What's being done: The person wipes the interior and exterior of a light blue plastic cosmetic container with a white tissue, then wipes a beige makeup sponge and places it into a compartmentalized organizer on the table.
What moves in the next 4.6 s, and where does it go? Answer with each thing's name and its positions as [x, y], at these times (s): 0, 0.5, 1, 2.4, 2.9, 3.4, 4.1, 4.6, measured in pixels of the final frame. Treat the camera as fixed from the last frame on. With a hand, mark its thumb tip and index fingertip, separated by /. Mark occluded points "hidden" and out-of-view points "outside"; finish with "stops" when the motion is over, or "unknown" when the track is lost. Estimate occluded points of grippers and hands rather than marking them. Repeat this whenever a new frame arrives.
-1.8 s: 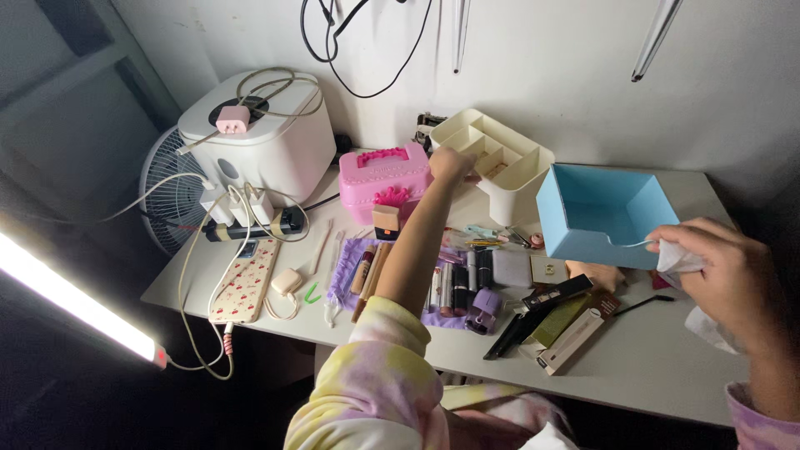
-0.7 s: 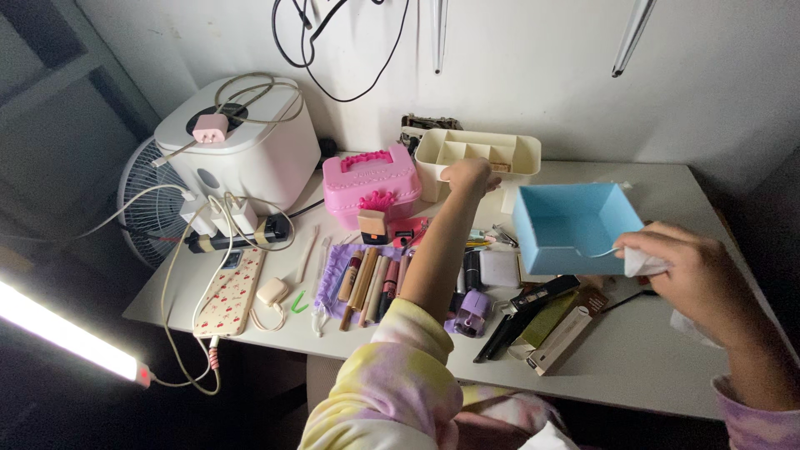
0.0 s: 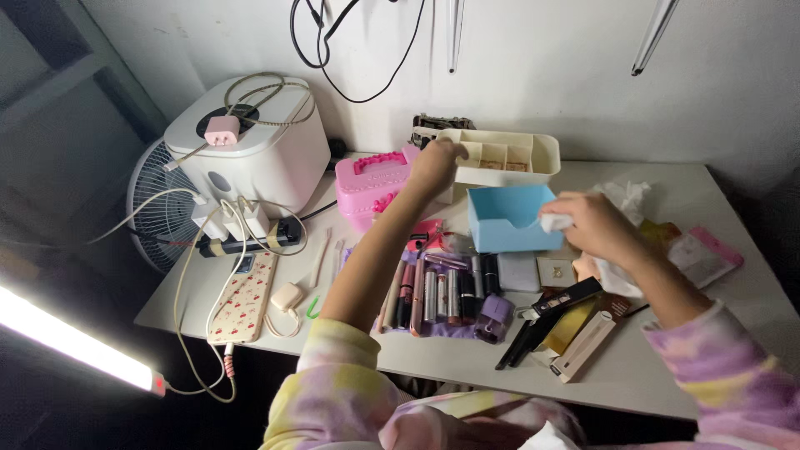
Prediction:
light blue plastic drawer: [514, 219] [478, 214] [477, 214] [475, 211] [472, 213] [480, 206] stops
white tissue: [600, 260] [558, 249] [558, 256] [501, 225] [497, 223] [559, 248] [559, 252] [559, 255]
left hand: [448, 162]/[462, 158] [442, 173]/[459, 166] [439, 179]/[459, 167] [445, 184]/[459, 165] [447, 182]/[456, 168] [502, 270]/[502, 251] [528, 266]/[520, 237] [526, 274]/[516, 253]
right hand: [561, 229]/[541, 216] [516, 215]/[502, 207] [516, 218]/[503, 210] [511, 226]/[498, 215] [508, 224]/[496, 213] [513, 207]/[506, 198] [508, 208]/[506, 200] [518, 214]/[508, 210]

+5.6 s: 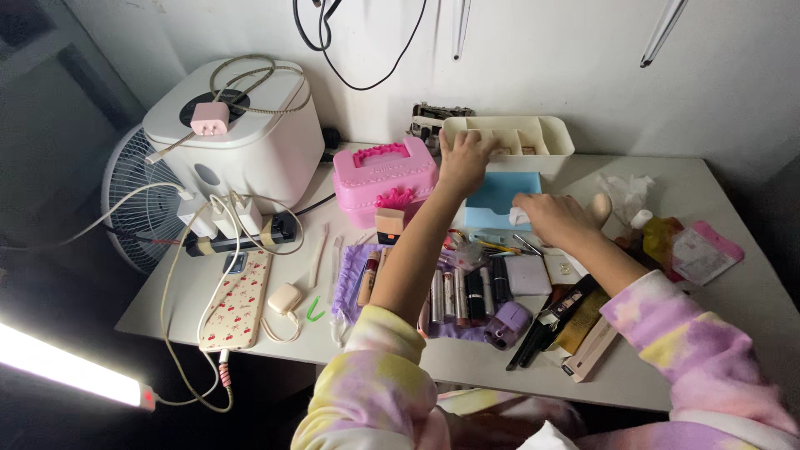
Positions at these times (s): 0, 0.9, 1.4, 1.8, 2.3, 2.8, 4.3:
light blue plastic drawer: [502, 201] [495, 200] [498, 201] [501, 201] [511, 217] stops
cream compartment organizer: [509, 148] [505, 152] [505, 155] [505, 158] [507, 164] stops
white tissue: [520, 216] [507, 209] [529, 178] [533, 182] [588, 242] [656, 236] [624, 254]
beige cosmetic bottle: [599, 210] [599, 210] [599, 210] [599, 210] [599, 210] [599, 210] [590, 230]
left hand: [484, 156]/[497, 142] [480, 167]/[496, 164] [476, 189]/[493, 163] [476, 182]/[494, 163] [462, 179]/[487, 153] [417, 199]/[424, 191] [418, 224]/[421, 219]
right hand: [534, 216]/[519, 205] [521, 206]/[511, 204] [519, 199]/[535, 165] [521, 198]/[538, 176] [566, 183]/[600, 148] [661, 164]/[665, 170] [579, 216]/[611, 201]

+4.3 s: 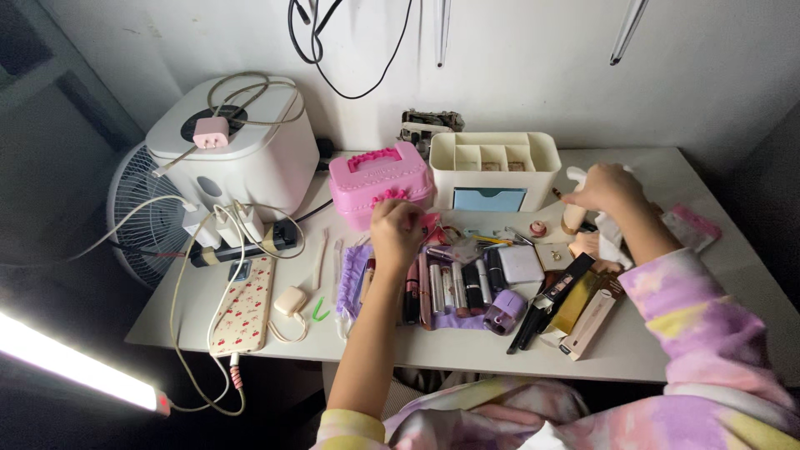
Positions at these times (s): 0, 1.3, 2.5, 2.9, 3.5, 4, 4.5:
white tissue: [609, 235] [483, 182] [504, 201] [491, 242] [491, 192] [489, 203] [501, 185]
beige cosmetic bottle: [575, 212] hidden [474, 219] [469, 213] [472, 200] [465, 209] [489, 209]
left hand: [415, 216]/[418, 211] [479, 236]/[479, 220] [490, 228]/[475, 212] [478, 226]/[461, 209] [470, 218]/[462, 195] [480, 226]/[475, 213] [502, 239]/[489, 227]
right hand: [565, 203]/[593, 187] [458, 227]/[446, 206] [485, 201]/[488, 208] [493, 192]/[478, 204] [509, 196]/[491, 176] [489, 201]/[478, 191] [501, 187]/[491, 170]

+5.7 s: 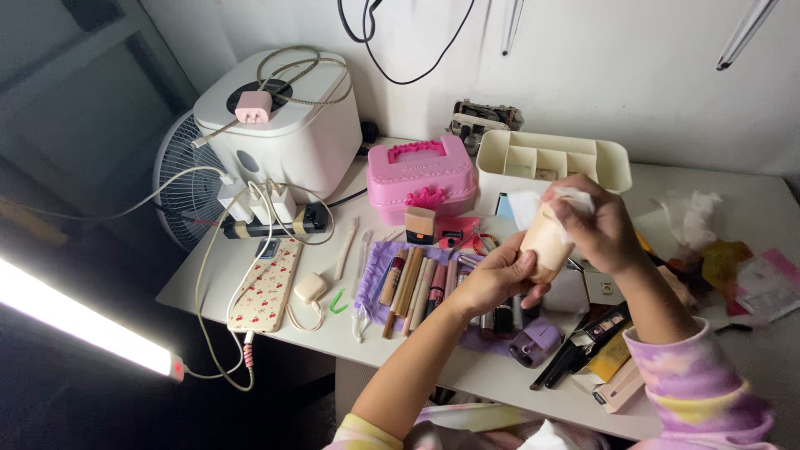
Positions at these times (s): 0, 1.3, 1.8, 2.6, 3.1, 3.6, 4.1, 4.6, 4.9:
white tissue: [550, 204] [541, 205] [501, 218] [531, 273] [525, 272] [525, 266] [556, 219] [583, 239] [595, 245]
beige cosmetic bottle: [548, 244] [517, 212] [483, 219] [500, 208] [496, 210] [500, 214] [514, 211] [546, 234] [553, 229]
left hand: [530, 250]/[553, 237] [498, 232]/[519, 226] [495, 230]/[502, 219] [514, 250]/[511, 218] [510, 238]/[509, 215] [513, 235]/[514, 218] [501, 230]/[495, 198] [528, 248]/[529, 206] [549, 271]/[552, 249]
right hand: [557, 202]/[549, 197] [529, 211]/[524, 200] [517, 237]/[504, 216] [515, 227]/[515, 208] [528, 222]/[521, 207] [549, 213]/[528, 205] [569, 194]/[546, 212] [574, 185]/[567, 208] [587, 175]/[580, 194]

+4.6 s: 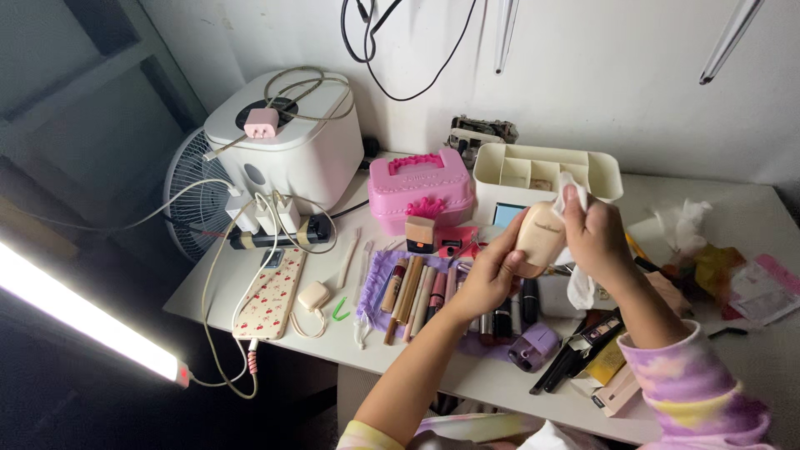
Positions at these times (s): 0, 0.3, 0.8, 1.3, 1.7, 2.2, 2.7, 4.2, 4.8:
white tissue: [576, 244] [588, 249] [539, 222] [539, 226] [557, 254] [569, 233] [588, 275] [583, 213] [564, 238]
beige cosmetic bottle: [540, 239] [548, 234] [524, 238] [522, 251] [531, 245] [541, 225] [563, 255] [537, 232] [537, 239]
left hand: [523, 252]/[523, 212] [544, 275]/[547, 254] [531, 260]/[535, 243] [530, 267]/[524, 242] [529, 266]/[528, 230] [520, 245]/[531, 242] [536, 263]/[549, 273] [539, 266]/[542, 244] [541, 275]/[531, 254]
right hand: [566, 192]/[561, 215] [578, 182]/[573, 201] [518, 228]/[545, 191] [517, 223]/[553, 189] [546, 207]/[553, 207] [579, 185]/[556, 168] [578, 189]/[582, 220] [588, 183]/[576, 159] [571, 192]/[518, 198]

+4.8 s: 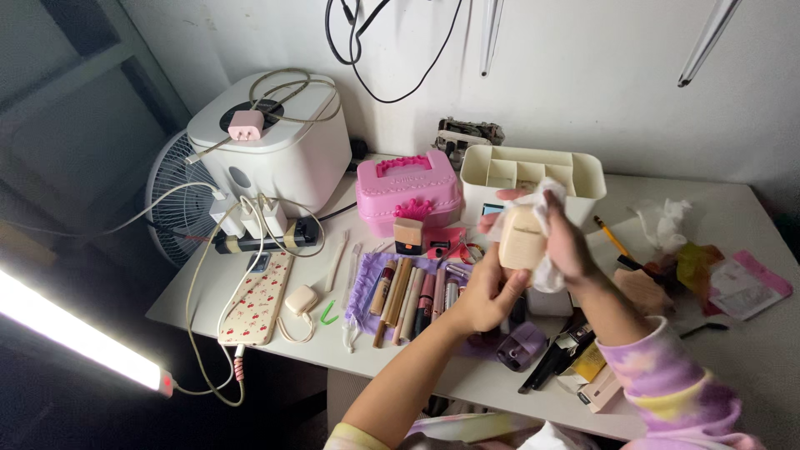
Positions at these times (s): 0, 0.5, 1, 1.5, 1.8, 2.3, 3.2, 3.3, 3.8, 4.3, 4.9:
white tissue: [548, 238] [510, 234] [515, 250] [535, 230] [517, 249] [529, 244] [526, 205] [489, 222] [512, 226] [529, 226] [526, 228]
beige cosmetic bottle: [521, 239] [491, 217] [493, 217] [507, 225] [496, 217] [505, 223] [524, 245] [521, 249] [522, 254] [494, 222] [483, 215]
left hand: [525, 274]/[516, 253] [502, 252]/[495, 232] [505, 251]/[500, 229] [513, 261]/[507, 229] [510, 256]/[504, 227] [513, 254]/[502, 235] [513, 267]/[519, 258] [506, 267]/[521, 259] [513, 262]/[519, 268] [488, 243]/[505, 249] [484, 237]/[501, 233]
right hand: [552, 192]/[503, 198] [497, 233]/[491, 219] [513, 218]/[498, 233] [528, 215]/[506, 225] [504, 232]/[492, 224] [542, 198]/[516, 196] [558, 188]/[529, 185] [551, 193]/[520, 209] [554, 182]/[545, 192] [536, 203]/[521, 185] [549, 197]/[515, 186]

